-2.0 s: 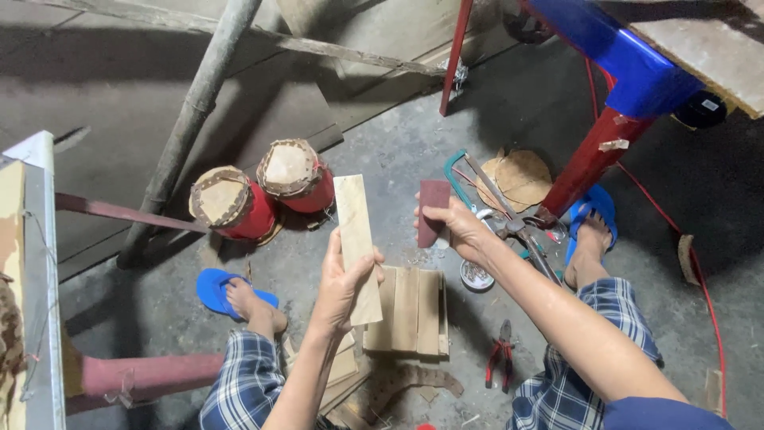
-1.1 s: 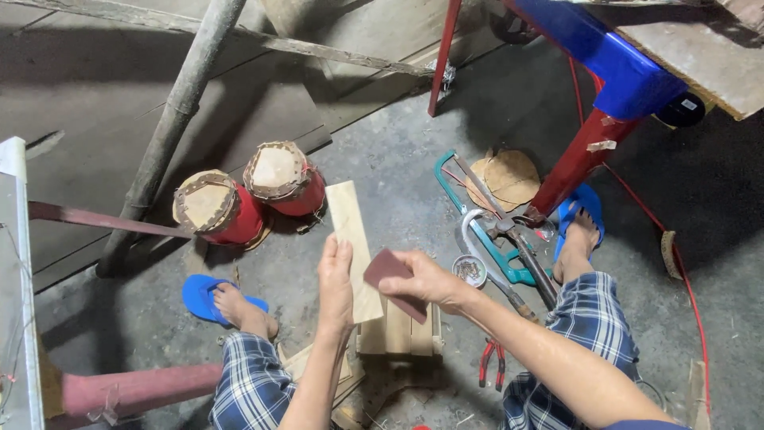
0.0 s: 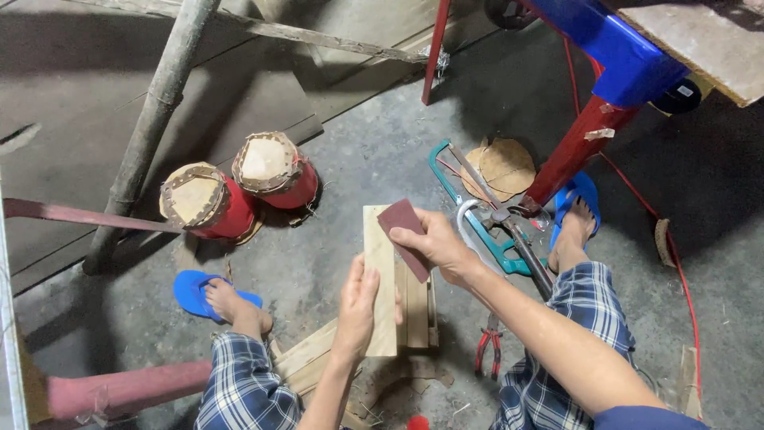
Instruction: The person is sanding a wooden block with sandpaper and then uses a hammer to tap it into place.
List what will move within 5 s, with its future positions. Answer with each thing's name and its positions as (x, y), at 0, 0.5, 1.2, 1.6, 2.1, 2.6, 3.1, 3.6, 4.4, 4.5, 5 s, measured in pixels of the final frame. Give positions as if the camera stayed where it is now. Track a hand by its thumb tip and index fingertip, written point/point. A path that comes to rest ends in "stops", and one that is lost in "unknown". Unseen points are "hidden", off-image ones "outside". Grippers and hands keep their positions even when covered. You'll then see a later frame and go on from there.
light wooden slat: (380, 281) (380, 282) (378, 284) (383, 285) (380, 283) (380, 297) (394, 307) (390, 309) (380, 312) stops
maroon sandpaper: (405, 239) (408, 232) (404, 239) (412, 227) (404, 231) (398, 232) (404, 240) (401, 243) (389, 258) stops
left hand: (375, 268)/(385, 256) (377, 270)/(387, 259) (375, 270)/(386, 258) (380, 272)/(389, 258) (377, 269)/(386, 257) (375, 283)/(384, 272) (387, 293)/(394, 279) (385, 296)/(391, 284) (372, 299)/(370, 284) (369, 300)/(364, 283) (369, 299)/(376, 288)
right hand: (391, 231)/(390, 227) (395, 224)/(394, 222) (391, 231)/(390, 228) (398, 218)/(394, 213) (391, 223)/(390, 221) (382, 224)/(383, 225) (389, 233)/(391, 232) (385, 234)/(389, 236) (370, 256)/(373, 252) stops

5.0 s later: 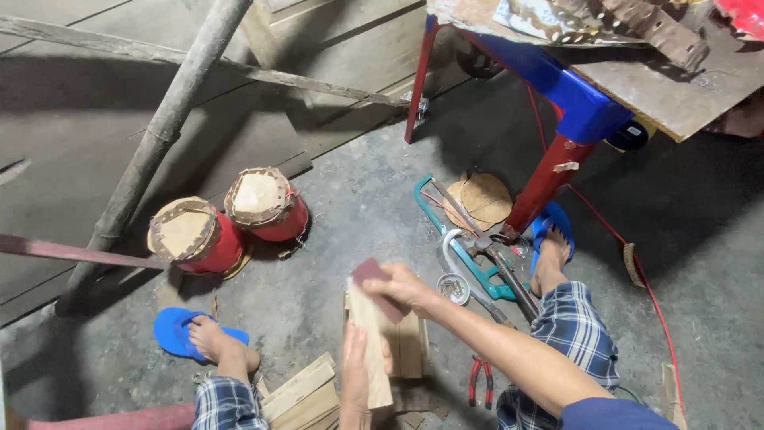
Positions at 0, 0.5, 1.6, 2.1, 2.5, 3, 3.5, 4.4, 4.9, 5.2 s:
light wooden slat: (371, 343) (369, 341) (380, 316) (373, 316) (385, 324) (362, 336) (350, 344) (367, 348) (371, 349) (375, 348)
maroon sandpaper: (378, 290) (377, 290) (407, 248) (404, 250) (402, 253) (401, 257) (388, 269) (381, 291) (385, 285) (387, 285)
left hand: (363, 327)/(369, 316) (361, 326)/(369, 318) (391, 336)/(367, 295) (395, 333)/(357, 308) (365, 346)/(374, 327) (361, 328)/(351, 348) (340, 324)/(352, 306) (362, 324)/(355, 298) (366, 327)/(357, 301) (368, 324)/(361, 299)
right hand: (365, 285)/(364, 282) (362, 285)/(367, 285) (396, 236)/(397, 237) (394, 237)/(393, 238) (392, 241)/(393, 243) (390, 244)/(390, 245) (377, 257)/(381, 260) (363, 282)/(363, 284) (369, 274)/(373, 276) (369, 275)/(379, 279)

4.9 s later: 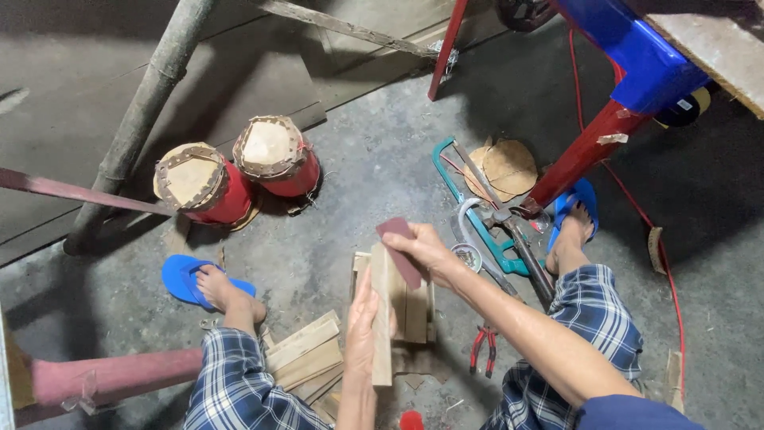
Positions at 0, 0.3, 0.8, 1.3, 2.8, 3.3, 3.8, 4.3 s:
light wooden slat: (381, 314) (385, 314) (374, 307) (380, 310) (378, 297) (382, 304) (384, 304) (389, 305)
maroon sandpaper: (400, 251) (402, 251) (394, 282) (396, 268) (401, 244) (391, 264) (399, 243) (409, 228)
right hand: (385, 238)/(388, 240) (385, 239)/(394, 244) (374, 276)/(367, 272) (378, 259)/(382, 258) (385, 234)/(386, 222) (373, 259)/(379, 253) (390, 228)/(386, 224) (404, 210)/(407, 217)

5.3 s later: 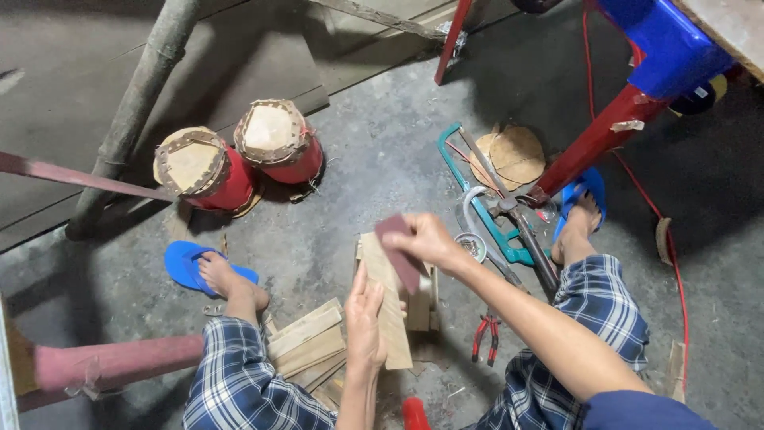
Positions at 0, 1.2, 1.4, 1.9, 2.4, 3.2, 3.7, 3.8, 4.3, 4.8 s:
maroon sandpaper: (399, 252) (394, 262) (397, 254) (397, 249) (398, 245) (394, 258) (395, 258) (394, 262) (397, 254) (416, 222)
left hand: (384, 285)/(361, 260) (382, 284)/(359, 255) (386, 285)/(360, 258) (387, 284)/(364, 257) (389, 285)/(365, 255) (387, 286)/(372, 259) (399, 286)/(407, 302) (395, 284)/(410, 291) (397, 286)/(414, 286) (397, 285)/(410, 275)
right hand: (386, 238)/(386, 240) (379, 247)/(382, 249) (382, 241)/(376, 234) (385, 234)/(382, 225) (386, 226)/(385, 225) (381, 243)/(378, 237) (382, 243)/(380, 229) (381, 245)/(381, 243) (385, 239)/(384, 233) (406, 202)/(407, 204)

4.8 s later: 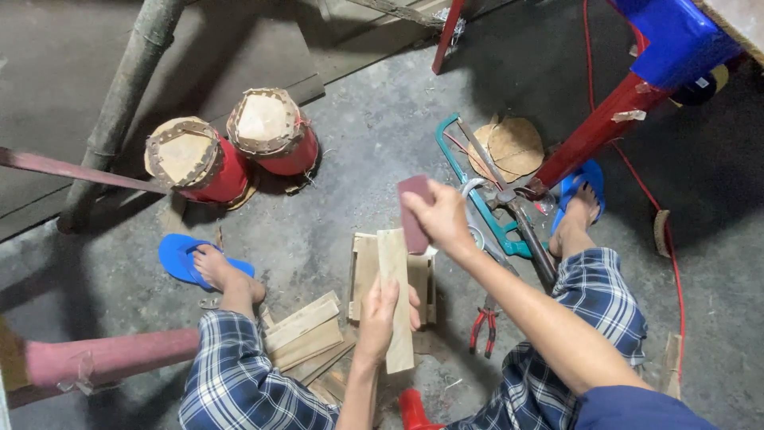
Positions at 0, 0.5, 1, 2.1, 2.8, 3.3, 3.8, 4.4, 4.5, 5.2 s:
light wooden slat: (395, 301) (368, 275) (346, 287) (386, 283) (375, 264) (375, 271) (381, 277) (387, 280) (389, 279) (403, 284)
maroon sandpaper: (414, 214) (417, 222) (394, 291) (422, 243) (400, 244) (395, 234) (395, 235) (405, 217) (404, 222) (430, 216)
left hand: (395, 278)/(408, 268) (373, 272)/(372, 248) (362, 280)/(360, 270) (351, 280)/(357, 274) (382, 282)/(381, 267) (380, 287)/(381, 280) (386, 293)/(387, 276) (393, 298)/(390, 272) (395, 296)/(393, 274) (409, 301)/(408, 275)
right hand: (404, 193)/(405, 196) (406, 207)/(410, 210) (377, 291)/(382, 286) (406, 238)/(416, 237) (388, 230)/(384, 220) (381, 220)/(382, 210) (384, 223)/(380, 216) (393, 203)/(390, 203) (396, 208)/(395, 212) (422, 201)/(421, 207)

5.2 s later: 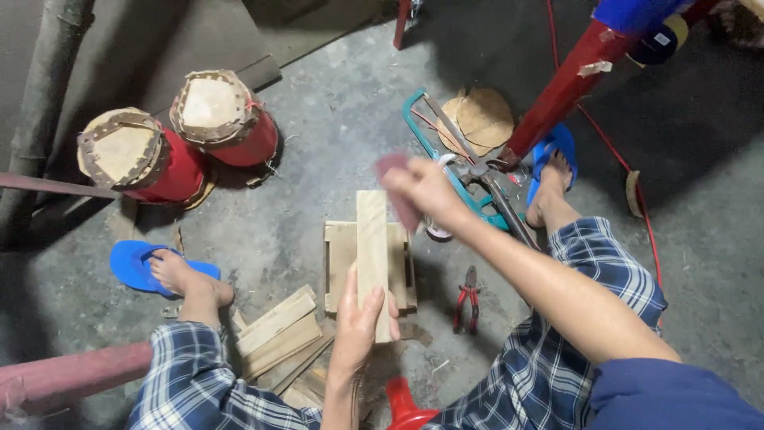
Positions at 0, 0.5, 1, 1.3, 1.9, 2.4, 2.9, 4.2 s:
light wooden slat: (374, 266) (308, 266) (332, 266) (314, 271) (309, 276) (325, 281) (335, 283) (338, 281)
maroon sandpaper: (399, 192) (466, 271) (467, 304) stops
claw hammer: (503, 205) (503, 205) (503, 205) (503, 205) (503, 205) (496, 206) (490, 203) (498, 223)
left hand: (380, 284)/(379, 256) (317, 280)/(313, 265) (316, 277)/(342, 273) (304, 280)/(325, 276) (322, 286)/(310, 279) (339, 292)/(317, 285) (347, 294)/(325, 284) (329, 289)/(318, 291)
right hand: (389, 177)/(389, 184) (460, 260)/(460, 253) (456, 292)/(462, 293) (500, 245)/(498, 247) (500, 231)/(509, 219) (507, 234)/(519, 226) (490, 235)/(493, 232) (501, 255)/(506, 251)

